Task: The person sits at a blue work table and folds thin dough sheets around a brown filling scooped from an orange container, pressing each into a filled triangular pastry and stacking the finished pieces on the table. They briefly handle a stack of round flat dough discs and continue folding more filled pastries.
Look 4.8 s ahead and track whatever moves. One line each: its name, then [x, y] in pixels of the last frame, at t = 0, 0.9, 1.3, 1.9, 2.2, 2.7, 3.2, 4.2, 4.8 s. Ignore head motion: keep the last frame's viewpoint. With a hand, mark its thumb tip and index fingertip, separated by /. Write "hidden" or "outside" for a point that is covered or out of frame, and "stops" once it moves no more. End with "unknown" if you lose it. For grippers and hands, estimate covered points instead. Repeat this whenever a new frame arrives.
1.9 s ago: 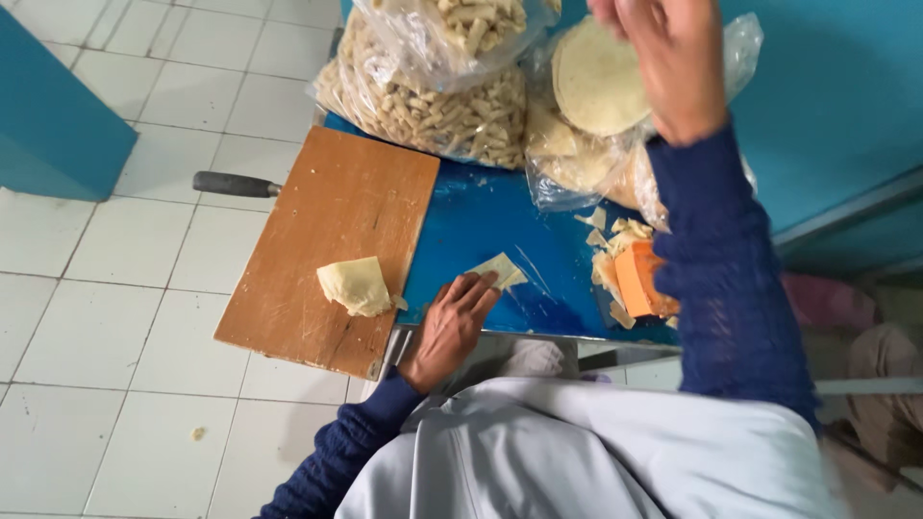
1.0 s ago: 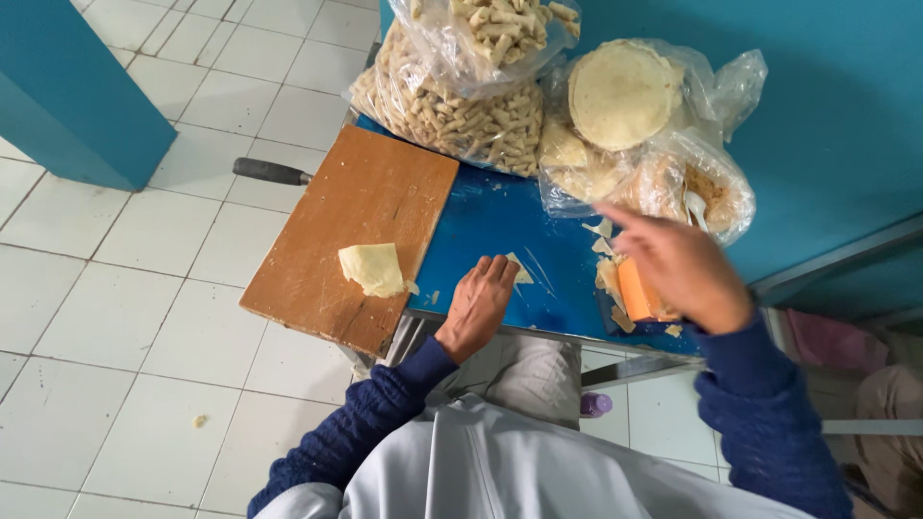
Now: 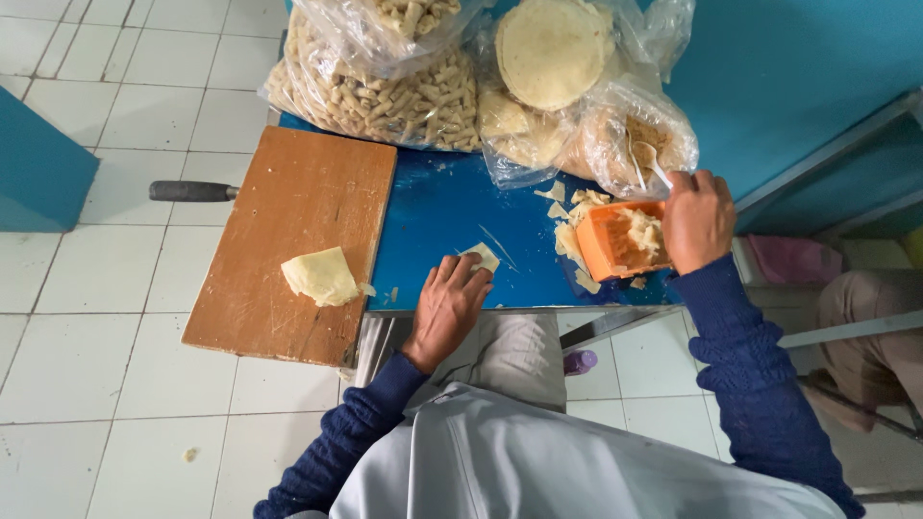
white plastic spoon: [658, 169] [626, 197] [499, 265] [500, 268] [508, 264] [652, 160] [645, 173] stops
left hand: [490, 288]/[489, 278] [472, 282]/[477, 269] [448, 281]/[437, 263] [460, 269]/[455, 269] [470, 272]/[467, 262] [485, 291]/[475, 261] [481, 284]/[478, 265] [472, 261]/[473, 263] [470, 271]/[468, 271]
right hand: [672, 197]/[672, 175] [656, 224]/[643, 208] [532, 277]/[518, 267] [544, 290]/[521, 270] [552, 282]/[535, 265] [675, 181]/[670, 167] [509, 273]/[506, 255] [493, 265]/[492, 257] [483, 277]/[487, 270]

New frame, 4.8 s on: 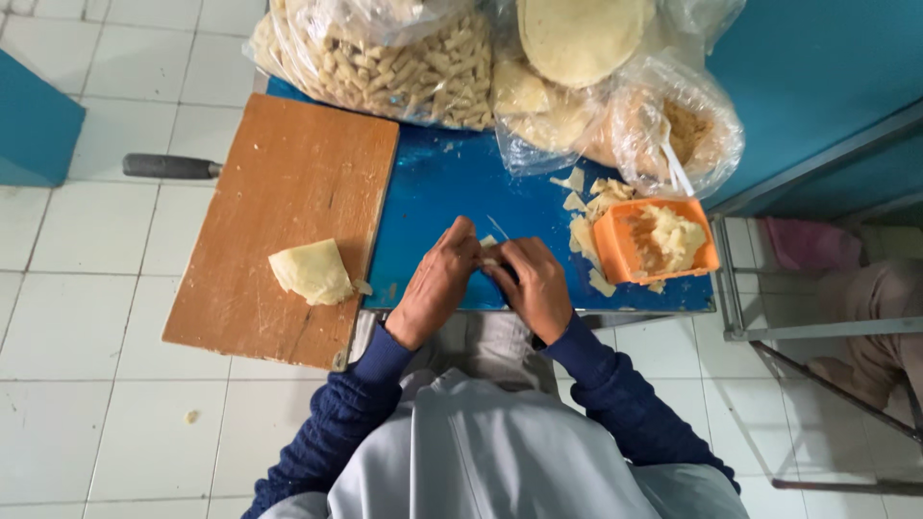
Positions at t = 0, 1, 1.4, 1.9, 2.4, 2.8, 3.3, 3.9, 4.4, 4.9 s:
small pastry wrapper with filling: [486, 248] [482, 247] [485, 244] [489, 238] [492, 217] [496, 14] hidden hidden hidden hidden
stack of cut pastry wrappers: [312, 271] [312, 271] [312, 271] [312, 271] [318, 271] [321, 272] [419, 246] [474, 229] [471, 232] [456, 235]
left hand: [474, 258]/[472, 258] [478, 255]/[478, 238] [476, 250]/[478, 234] [480, 240]/[484, 218] [310, 265]/[272, 227] [326, 271]/[302, 248] [417, 244]/[405, 235] [482, 241]/[476, 219] [478, 237]/[476, 230] [445, 234]/[457, 230]
right hand: [488, 265]/[493, 258] [491, 250]/[491, 242] [498, 253]/[500, 244] [507, 256]/[498, 238] [507, 229]/[503, 217] [520, 44]/[513, 47] [467, 208]/[462, 196] [498, 235]/[497, 231] [494, 235]/[489, 234] [552, 207]/[540, 200]

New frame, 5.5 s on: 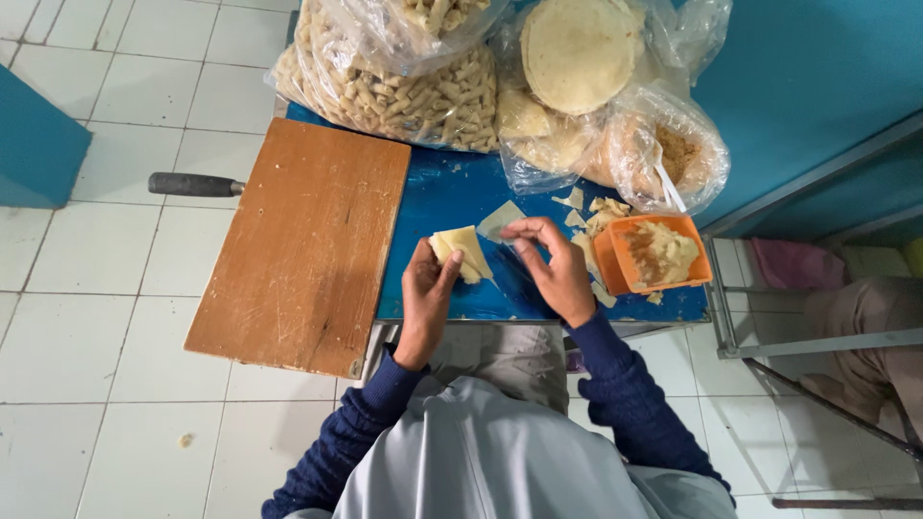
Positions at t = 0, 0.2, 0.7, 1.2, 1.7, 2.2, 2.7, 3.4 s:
stack of cut pastry wrappers: [460, 252] [471, 250] [479, 252] [481, 248] [484, 256] [490, 264] [487, 265] [466, 263]
left hand: [460, 252]/[459, 243] [478, 252]/[472, 248] [493, 260]/[481, 249] [496, 269]/[488, 243] [494, 277]/[490, 252] [482, 260]/[485, 268] [505, 269]/[494, 262] [462, 260]/[462, 260]
right hand: [512, 245]/[509, 229] [494, 261]/[497, 254] [503, 260]/[504, 258] [506, 265]/[500, 254] [502, 259]/[504, 251] [503, 262]/[504, 255] [513, 266]/[508, 267] [552, 248]/[542, 240]

